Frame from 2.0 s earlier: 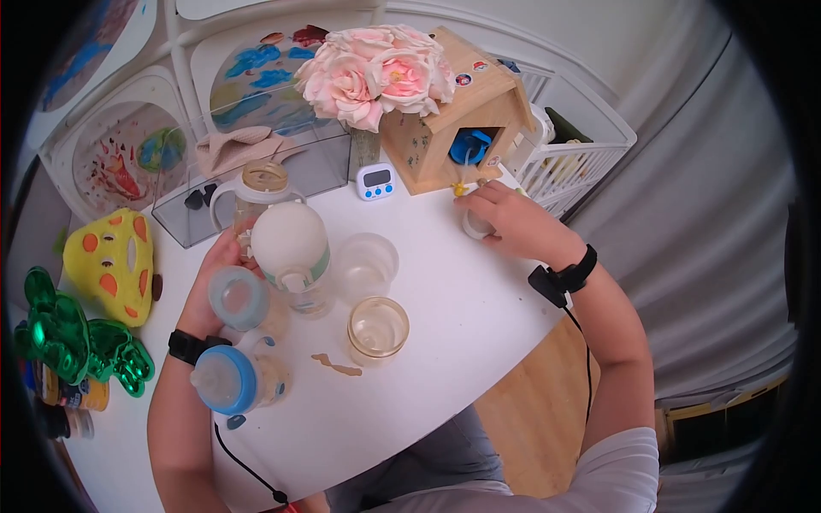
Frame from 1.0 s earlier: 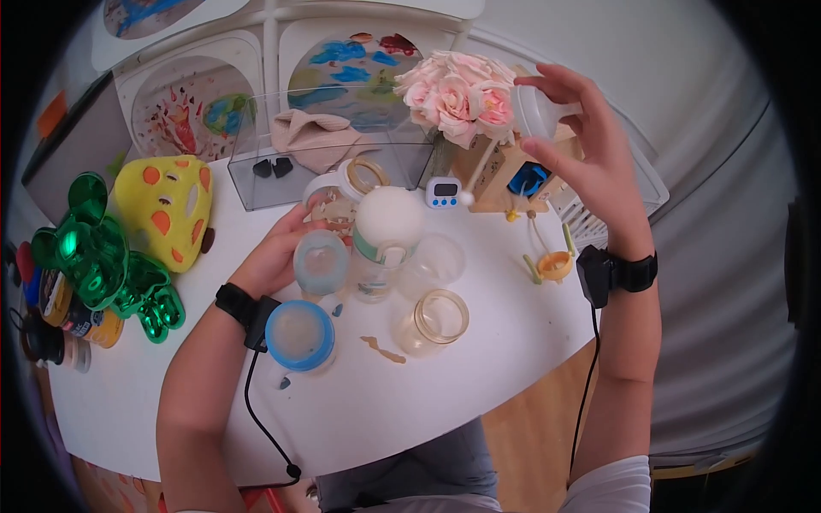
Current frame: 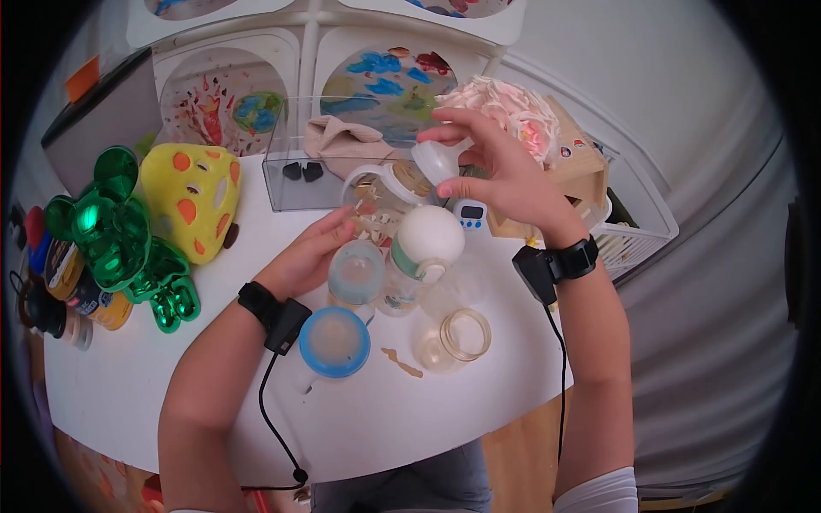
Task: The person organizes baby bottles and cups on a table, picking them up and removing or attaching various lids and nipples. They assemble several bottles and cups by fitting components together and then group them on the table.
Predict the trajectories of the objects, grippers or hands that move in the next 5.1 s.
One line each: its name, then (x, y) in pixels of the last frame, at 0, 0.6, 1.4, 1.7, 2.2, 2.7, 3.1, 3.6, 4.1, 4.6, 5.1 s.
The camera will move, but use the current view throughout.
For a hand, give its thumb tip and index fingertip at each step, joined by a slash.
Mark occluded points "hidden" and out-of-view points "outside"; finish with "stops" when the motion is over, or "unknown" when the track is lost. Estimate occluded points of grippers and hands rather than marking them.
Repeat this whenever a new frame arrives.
white bottle lid with straw and clear cap: (437, 163) (427, 181) (428, 188) (427, 187) (432, 194) stops
left hand: (351, 218)/(374, 207) (354, 218)/(378, 213) (351, 221)/(374, 219) (352, 218)/(375, 219) (352, 221)/(374, 221) (348, 214)/(373, 220) (338, 207)/(372, 226) (344, 209)/(373, 221) stops
right hand: (440, 190)/(436, 110) (440, 213)/(425, 137) (440, 214)/(427, 149) (445, 198)/(441, 152) (457, 208)/(442, 148) (445, 217)/(424, 173) (447, 215)/(420, 178) (446, 215)/(427, 178) (446, 218)/(432, 185) (451, 222)/(437, 195) (445, 223)/(431, 188)

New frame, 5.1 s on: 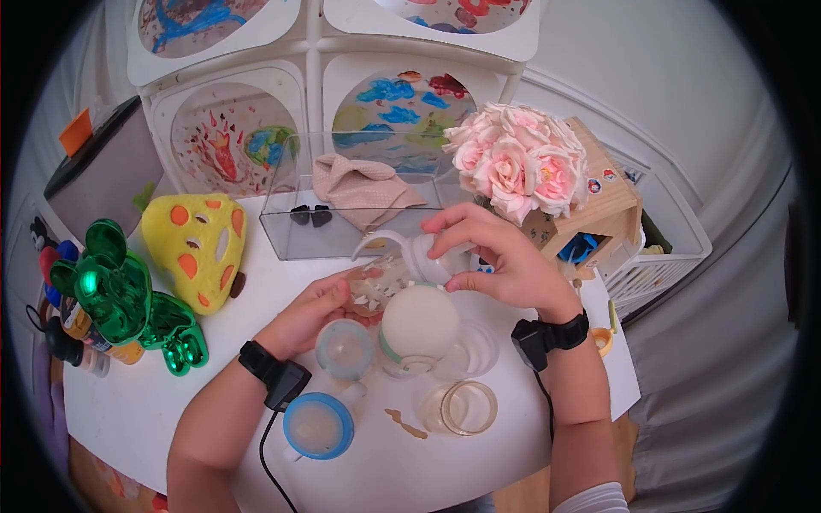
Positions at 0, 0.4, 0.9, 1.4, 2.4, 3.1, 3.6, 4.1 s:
white bottle lid with straw and clear cap: (432, 256) (432, 261) (430, 256) (430, 259) (428, 262) (454, 233) (641, 293) (440, 455)
patterned baby bottle with white handles: (385, 278) (384, 282) (383, 279) (383, 280) (383, 280) (395, 236) (519, 299) (391, 450)
left hand: (343, 276)/(380, 274) (351, 285)/(380, 271) (346, 276)/(380, 270) (360, 294)/(376, 268) (359, 289)/(371, 259) (335, 261)/(377, 267) (344, 268)/(384, 286) (348, 278)/(387, 293)
right hand: (449, 290)/(432, 252) (444, 276)/(440, 241) (452, 277)/(426, 235) (449, 281)/(425, 238) (443, 285)/(419, 243) (456, 265)/(451, 211) (624, 372)/(685, 174) (454, 483)/(413, 431)

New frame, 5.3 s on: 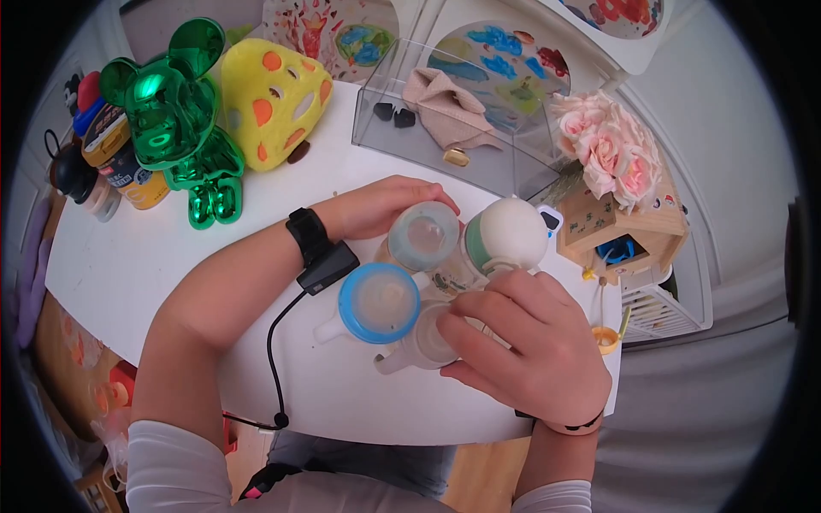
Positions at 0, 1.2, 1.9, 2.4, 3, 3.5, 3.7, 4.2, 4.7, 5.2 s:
frosted clear plastic cup: hidden (498, 280) (475, 183) (468, 181) (442, 169) (450, 172) (454, 174) (454, 172) (460, 179) (462, 183)
blue and yellow sippy lid with straw: (618, 249) (618, 249) (618, 249) (618, 249) (618, 249) (621, 250) (618, 256) (630, 270) (643, 240) (596, 112)
left hand: (440, 184)/(459, 212) (441, 188)/(450, 207) (439, 203)/(454, 167) (440, 197)/(452, 170) (429, 196)/(435, 171) (433, 201)/(442, 178) (437, 201)/(445, 179) (434, 201)/(446, 181) (441, 213)/(455, 188) (442, 218)/(458, 188)
right hand: (462, 375)/(458, 329) (532, 312)/(525, 251) (512, 225)/(520, 166) (559, 218)/(554, 177) (645, 282)/(643, 272) (627, 251)/(623, 250) (632, 256)/(628, 257) (647, 283)/(645, 273) (651, 285)/(649, 259) (614, 183)/(612, 150)

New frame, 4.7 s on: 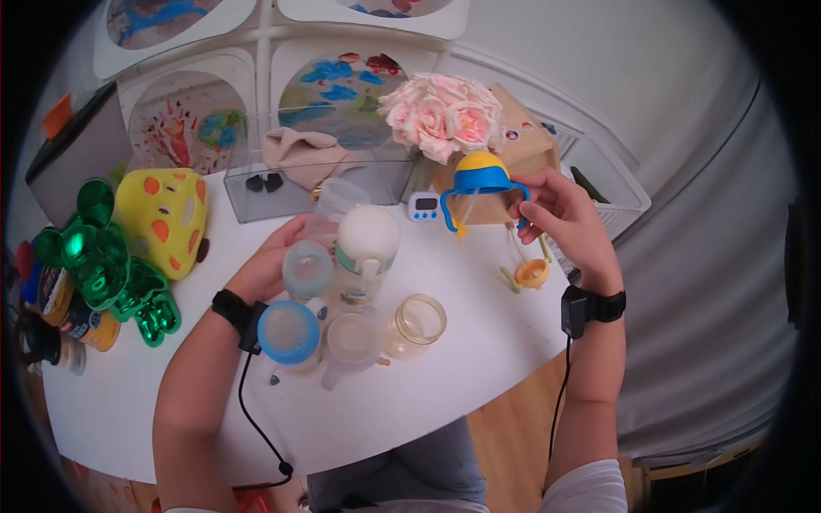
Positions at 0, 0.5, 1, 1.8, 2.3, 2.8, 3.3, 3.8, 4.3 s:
blue and yellow sippy lid with straw: (481, 176) (373, 102) (333, 142) (344, 171) (342, 170) (353, 175) stops
left hand: (321, 246)/(328, 220) (323, 250)/(330, 219) (321, 243)/(328, 216) (311, 226)/(327, 213) (314, 231)/(330, 215) (316, 234)/(330, 215) (312, 226)/(330, 215) (306, 222)/(327, 214) (292, 209)/(319, 212)
right hand: (523, 206)/(510, 186) (430, 148)/(420, 122) (387, 181)/(377, 157) (375, 210)/(379, 189) (379, 208)/(380, 193) (378, 201)/(382, 155) (390, 210)/(367, 161) (385, 214)/(365, 164) (381, 214)/(365, 170)

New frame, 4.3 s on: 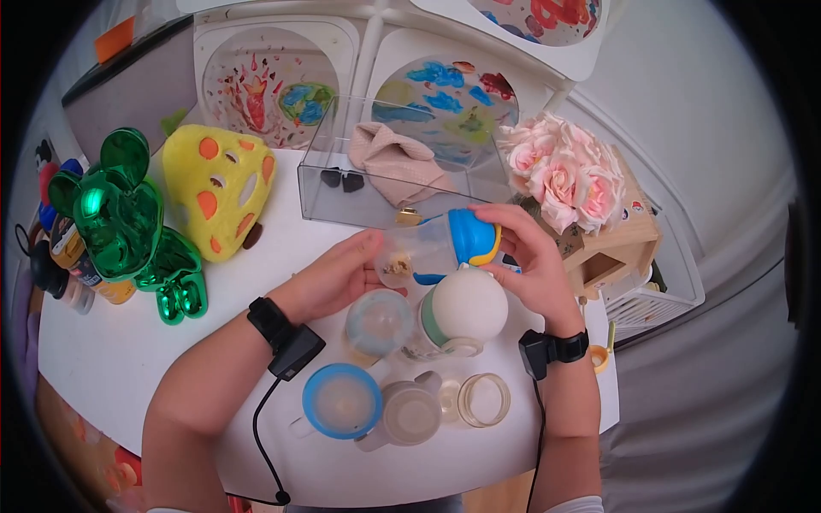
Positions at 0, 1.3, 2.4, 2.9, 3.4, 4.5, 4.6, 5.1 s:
frosted clear plastic cup: (416, 253) (419, 261) (409, 259) (493, 282) (489, 319) (470, 343) (470, 344) (470, 351)
blue and yellow sippy lid with straw: (473, 237) (471, 238) (472, 243) (524, 265) (520, 306) (503, 336) stops
left hand: (376, 231)/(403, 239) (389, 255)/(399, 246) (393, 278)/(401, 246) (397, 273)/(416, 254) (396, 277)/(413, 262) (395, 277)/(411, 268) (395, 277)/(411, 268) (393, 277)/(413, 276)
right hand: (479, 271)/(477, 215) (481, 270)/(476, 207) (482, 270)/(481, 217) (527, 285)/(535, 236) (533, 333)/(531, 286) (521, 361)/(509, 308) (521, 356)/(512, 303) (528, 434)/(530, 400)

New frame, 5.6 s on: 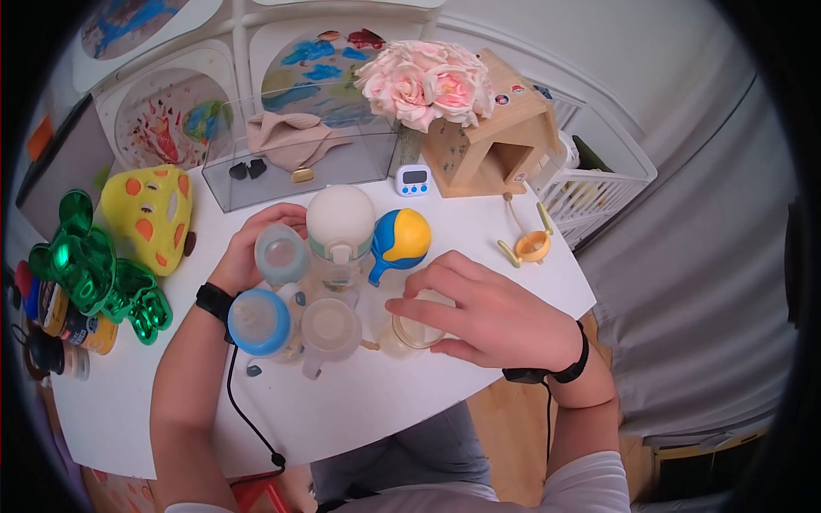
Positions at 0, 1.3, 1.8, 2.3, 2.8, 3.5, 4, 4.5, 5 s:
clear amber baby bottle: (412, 326) (300, 184) (295, 184) (297, 188) (304, 191) (310, 188) (310, 185) (315, 194) (322, 201)
orange straw lid with green handles: (532, 245) (532, 245) (532, 245) (534, 243) (544, 171) (324, 56) (297, 149) (319, 158) (325, 165)
left hand: (278, 223)/(304, 211) (285, 214)/(288, 175) (289, 219)/(287, 188) (294, 219)/(294, 188) (290, 216)/(292, 190) (290, 218)/(295, 189) (286, 213)/(296, 186) (287, 208)/(301, 185) (275, 205)/(305, 190)
right hand: (440, 343)/(403, 311) (329, 162)/(298, 134) (543, 243)/(550, 214) (529, 254)/(547, 217) (538, 176)/(550, 132) (305, 74)/(332, 15) (312, 173)/(296, 124) (348, 180)/(316, 136) (357, 184)/(320, 144)

